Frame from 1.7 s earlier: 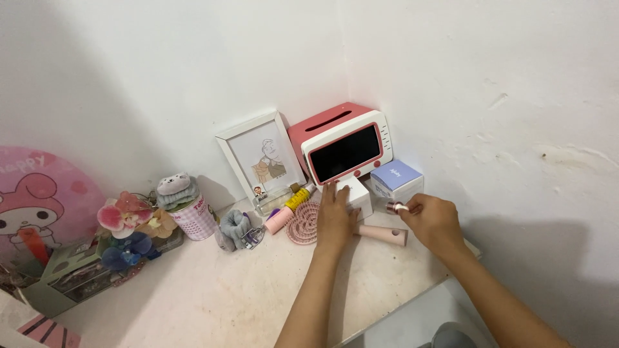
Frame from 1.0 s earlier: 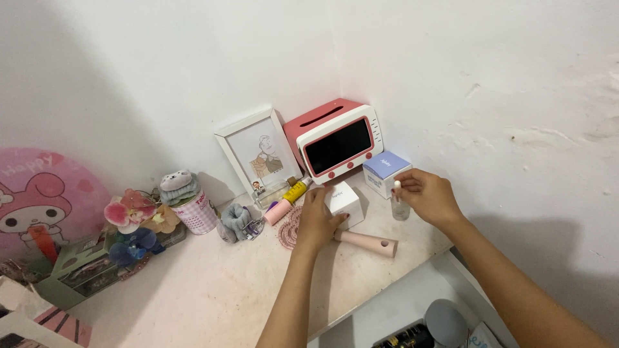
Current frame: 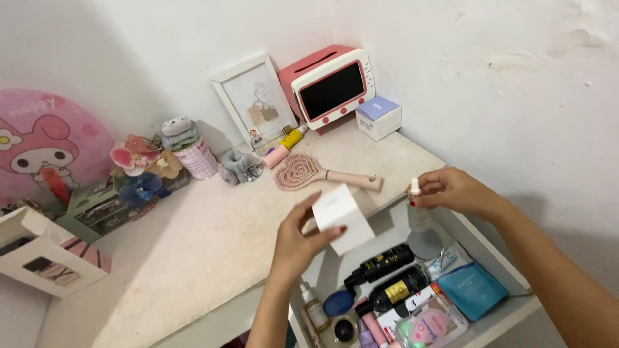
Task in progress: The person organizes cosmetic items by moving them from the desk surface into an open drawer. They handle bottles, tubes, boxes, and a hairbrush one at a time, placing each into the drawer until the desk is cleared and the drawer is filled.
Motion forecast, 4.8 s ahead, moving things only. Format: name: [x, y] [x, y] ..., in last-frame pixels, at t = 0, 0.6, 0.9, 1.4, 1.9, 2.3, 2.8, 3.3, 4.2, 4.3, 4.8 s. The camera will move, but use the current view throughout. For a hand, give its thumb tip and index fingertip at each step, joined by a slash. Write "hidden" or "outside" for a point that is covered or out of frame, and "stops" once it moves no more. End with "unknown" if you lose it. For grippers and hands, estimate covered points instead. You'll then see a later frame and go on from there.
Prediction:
clear dropper bottle with rose-gold collar: [417, 208] [430, 212] [433, 217] [435, 221] [436, 225] stops
small white cosmetic box: [343, 219] [377, 261] [383, 257] [374, 255] [374, 258] [369, 270] [364, 264] [351, 267] [342, 268] [338, 271] [327, 273]
left hand: [345, 235]/[318, 198] [379, 275]/[355, 239] [388, 271]/[356, 239] [379, 271]/[348, 240] [379, 275]/[349, 242] [369, 289]/[340, 243] [382, 297]/[334, 253] [321, 269]/[340, 253] [299, 289]/[302, 277] [313, 292]/[307, 273] [323, 291]/[313, 266]
right hand: [409, 203]/[406, 195] [436, 225]/[422, 209] [438, 225]/[432, 209] [427, 218]/[420, 209] [400, 243]/[401, 235] [382, 295]/[363, 236] [361, 279]/[363, 231] [374, 267]/[358, 243] [353, 289]/[339, 251] [352, 288]/[333, 254] [339, 288]/[321, 258]

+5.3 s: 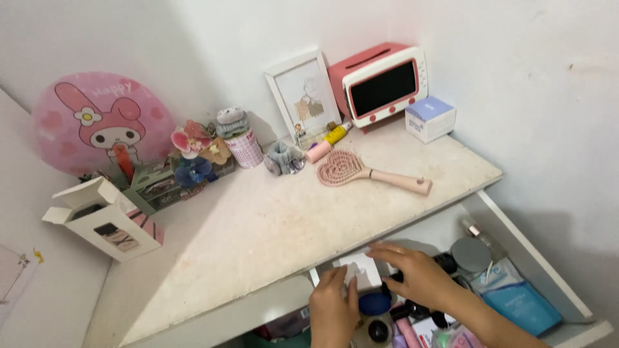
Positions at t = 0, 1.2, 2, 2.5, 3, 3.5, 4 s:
lavender and white cosmetic box: [430, 118] [417, 124] [437, 258] [412, 260] [400, 256] [396, 259] [391, 259]
left hand: [352, 280]/[348, 267] [385, 161]/[385, 149] [426, 282]/[416, 244] [410, 289]/[405, 258] [395, 280]/[392, 262] [391, 285]/[391, 265] [378, 292]/[373, 263]
right hand: [383, 279]/[364, 253] [417, 133]/[428, 114] [461, 270]/[430, 240] [437, 281]/[419, 258] [421, 277]/[402, 252] [412, 281]/[397, 258] [414, 279]/[397, 262]

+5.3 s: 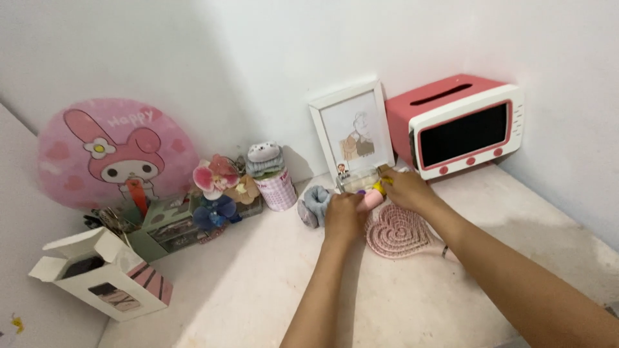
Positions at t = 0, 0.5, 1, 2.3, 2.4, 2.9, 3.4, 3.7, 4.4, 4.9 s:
pink cylindrical tube: [371, 200] [367, 200] [349, 192] outside outside outside outside outside outside outside
yellow bottle with white cap: [381, 185] [389, 182] [399, 178] outside outside outside outside outside outside outside
left hand: [364, 211]/[364, 197] [360, 210]/[357, 199] [356, 203]/[344, 194] outside outside outside outside outside outside/[520, 344] outside
right hand: [383, 183]/[381, 177] [379, 190]/[383, 185] [401, 196]/[402, 179] outside outside outside outside outside outside [556, 339]/[553, 320]

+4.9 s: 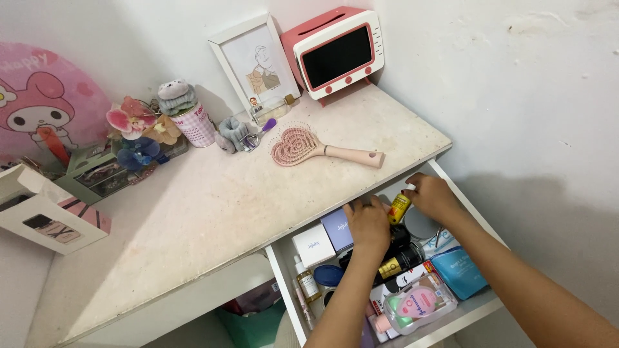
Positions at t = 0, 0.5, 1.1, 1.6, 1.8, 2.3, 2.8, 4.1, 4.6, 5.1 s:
pink cylindrical tube: [385, 206] [382, 205] [376, 208] [372, 211] stops
purple-handled eyelash curler: [259, 133] [259, 133] [259, 133] [259, 133] [259, 133] [249, 142] [234, 137] [357, 265] [331, 278] [331, 278]
left hand: [386, 208]/[373, 204] [374, 215]/[375, 212] [387, 224]/[388, 206] [242, 155]/[239, 142] [219, 147]/[212, 128] [228, 148]/[227, 131] [252, 152]/[238, 131] [362, 280]/[355, 278] [344, 253]/[342, 254] [261, 119]/[258, 106]
right hand: [406, 191]/[407, 182] [409, 193]/[410, 187] [401, 184]/[401, 183] [299, 151]/[298, 146] [270, 132]/[266, 129] [262, 135]/[260, 136] [253, 132]/[252, 131] [368, 260]/[359, 258] [355, 245]/[349, 241] [313, 145]/[312, 137]

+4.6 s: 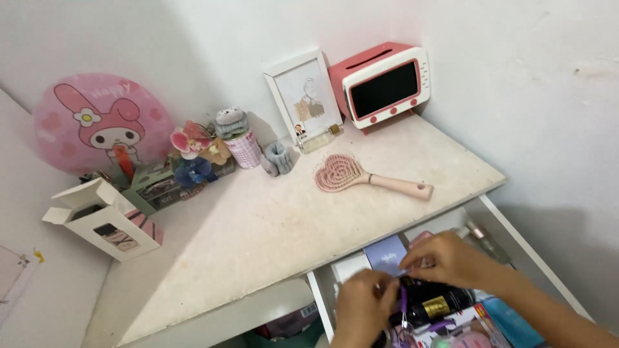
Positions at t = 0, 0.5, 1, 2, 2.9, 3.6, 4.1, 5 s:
clear glass bottle with gold cap: [319, 140] [319, 140] [321, 130] [383, 256] [424, 286] [452, 239] [458, 223] [454, 218]
pink heart-shaped hairbrush: [367, 178] [365, 172] [370, 172] [382, 168] stops
left hand: [395, 283]/[392, 284] [311, 142]/[308, 130] [316, 143]/[312, 120] [389, 277]/[370, 243] [439, 313]/[409, 279] [435, 271]/[415, 250] [456, 264]/[444, 236] [460, 271]/[451, 243]
right hand: [408, 276]/[401, 270] [363, 170]/[361, 161] [361, 176]/[360, 162] [378, 240]/[362, 220] [429, 263]/[418, 260] [486, 220]/[486, 229] [483, 219]/[497, 224] [449, 226]/[466, 229]

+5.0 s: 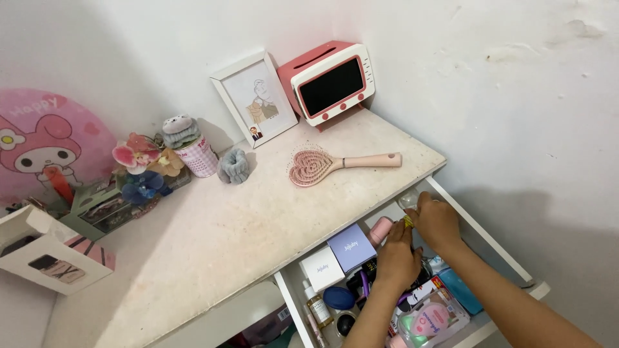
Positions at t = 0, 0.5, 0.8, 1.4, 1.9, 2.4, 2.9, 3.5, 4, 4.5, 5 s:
pink heart-shaped hairbrush: [340, 163] [340, 163] [340, 163] [359, 190] [421, 271] [423, 278] [431, 281] [425, 280] stops
left hand: [419, 249]/[409, 225] [423, 250]/[410, 221] [372, 222]/[373, 211] [307, 200]/[288, 187] [377, 296]/[363, 264] [377, 293]/[367, 267] [387, 305]/[370, 281] [372, 280]/[352, 248] outside/[246, 290] outside outside/[357, 327]
right hand: [406, 209]/[421, 210] [411, 211]/[421, 205] [379, 179]/[385, 170] [377, 191]/[369, 181] [442, 269]/[428, 256] [444, 277]/[430, 263] [448, 280]/[431, 267] [449, 281]/[428, 251] outside/[373, 284] outside/[300, 286] outside/[383, 306]

